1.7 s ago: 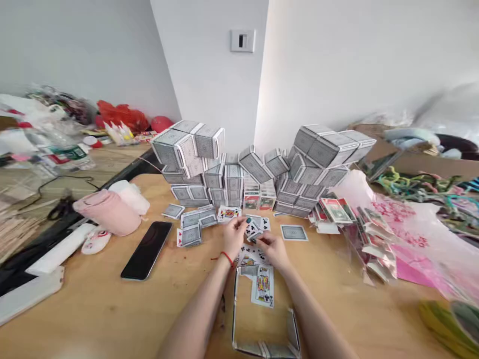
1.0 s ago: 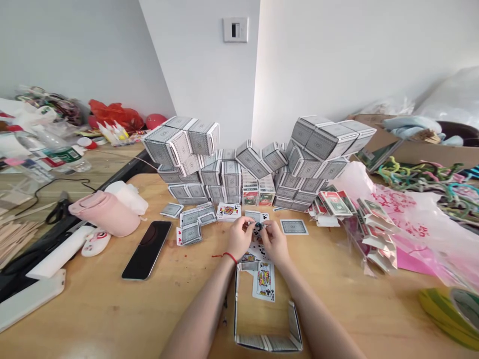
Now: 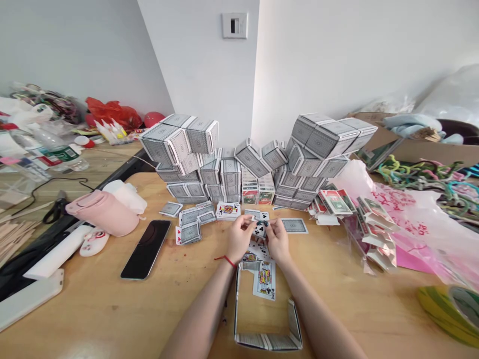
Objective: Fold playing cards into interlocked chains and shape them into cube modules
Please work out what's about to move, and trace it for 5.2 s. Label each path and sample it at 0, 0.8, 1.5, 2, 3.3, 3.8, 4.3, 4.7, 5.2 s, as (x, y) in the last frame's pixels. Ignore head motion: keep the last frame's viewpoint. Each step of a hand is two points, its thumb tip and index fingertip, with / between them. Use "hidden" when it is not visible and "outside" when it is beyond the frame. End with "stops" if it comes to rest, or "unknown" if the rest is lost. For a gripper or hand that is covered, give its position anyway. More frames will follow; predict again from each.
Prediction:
left hand: (256, 223)/(254, 218) (254, 225)/(259, 219) (248, 226)/(254, 217) (251, 227)/(257, 224) (255, 226)/(261, 224) (245, 224)/(253, 218) (248, 221)/(252, 217) (249, 221)/(250, 220) (256, 227)/(257, 225)

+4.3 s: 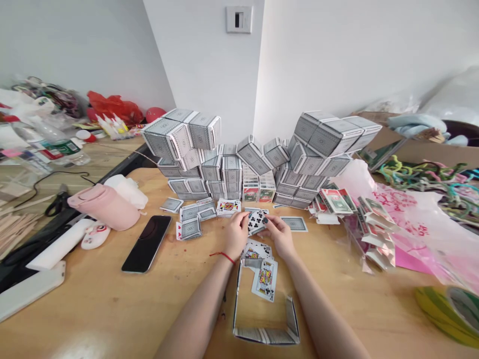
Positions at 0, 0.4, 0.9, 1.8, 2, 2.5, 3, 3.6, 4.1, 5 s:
clubs number card, creased: (256, 223) (256, 224) (258, 228) (248, 213) (258, 216) (264, 221) stops
flat clubs number card: (262, 218) (261, 218) (262, 221) (265, 214) (266, 214) (273, 216) hidden hidden hidden (270, 217)
left hand: (248, 218)/(252, 215) (249, 218)/(250, 217) (256, 224)/(258, 222) (248, 216)/(245, 214) (258, 227)/(255, 222) (262, 234)/(262, 229) (261, 234)/(263, 231) (261, 234)/(264, 233) (261, 234)/(263, 235) (258, 223)/(256, 231)
right hand: (266, 221)/(262, 218) (265, 223)/(261, 217) (267, 221)/(264, 218) (272, 216)/(275, 217) (267, 219)/(270, 220) (274, 217)/(273, 217) unknown

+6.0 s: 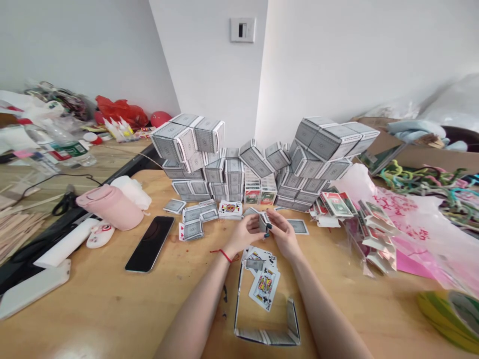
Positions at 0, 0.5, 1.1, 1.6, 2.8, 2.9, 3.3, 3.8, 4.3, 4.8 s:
clubs number card, creased: (265, 223) (262, 223) (262, 224) (260, 225) (262, 228) (263, 227) (260, 241) stops
folded gray-backed card: (251, 213) (251, 213) (251, 213) (251, 213) (251, 213) (251, 213) (253, 218) (248, 210) (249, 210) (253, 229)
left hand: (266, 237)/(261, 217) (263, 233)/(262, 214) (259, 234)/(261, 215) (257, 234)/(263, 217) (264, 238)/(267, 219) (263, 235)/(265, 217) (254, 225)/(252, 211) (249, 220)/(244, 207) (248, 221)/(243, 208) (237, 218)/(241, 213)
right hand: (270, 226)/(269, 212) (269, 224)/(264, 216) (267, 225)/(261, 224) (266, 226)/(262, 227) (265, 225)/(266, 223) (267, 223)/(267, 220) (265, 226)/(262, 230) (263, 227)/(264, 216) (264, 226)/(269, 213) (270, 223)/(275, 212)

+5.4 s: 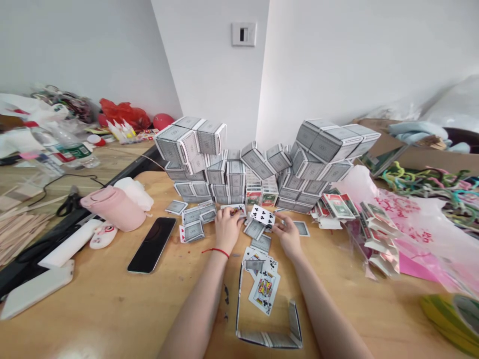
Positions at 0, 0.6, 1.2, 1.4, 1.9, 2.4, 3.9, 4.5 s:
flat clubs number card: (263, 215) (261, 216) (265, 221) (265, 223) (270, 224) stops
spades face card: (233, 209) (232, 209) (253, 218) (256, 221) (263, 225) stops
left hand: (242, 220)/(243, 213) (239, 216)/(244, 213) (252, 227)/(257, 228) (253, 230)/(257, 232) (249, 229)/(256, 216) (252, 223)/(255, 217) (254, 221)/(254, 228) (254, 221)/(252, 230)
right hand: (272, 226)/(275, 214) (271, 227)/(274, 215) (270, 230)/(273, 215) (270, 232)/(272, 214) (271, 227)/(274, 214) (269, 227)/(270, 221) (269, 225)/(268, 229) (268, 226)/(267, 228)

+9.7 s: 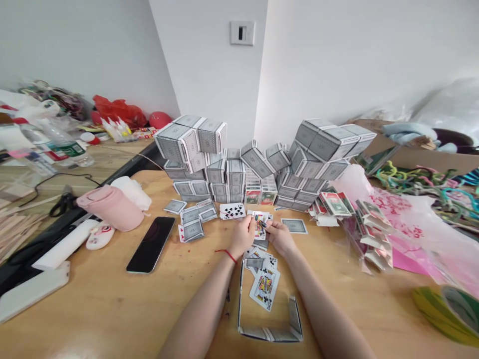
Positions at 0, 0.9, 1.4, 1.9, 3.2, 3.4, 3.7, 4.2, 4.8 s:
flat clubs number card: (266, 226) (257, 230) (265, 220) (266, 223) stops
left hand: (255, 220)/(255, 229) (257, 218)/(257, 219) (254, 215)/(255, 214) (251, 219)/(255, 214) (251, 216)/(250, 221) (250, 215)/(251, 220) (250, 215)/(250, 220) (251, 216)/(255, 216) (253, 220)/(258, 214)
right hand: (264, 226)/(267, 227) (255, 228)/(255, 234) (260, 223)/(261, 224) (264, 221)/(267, 219) (260, 223)/(260, 217) (260, 223)/(260, 217) (259, 223)/(259, 217) (262, 222)/(262, 220) (265, 222)/(264, 220)

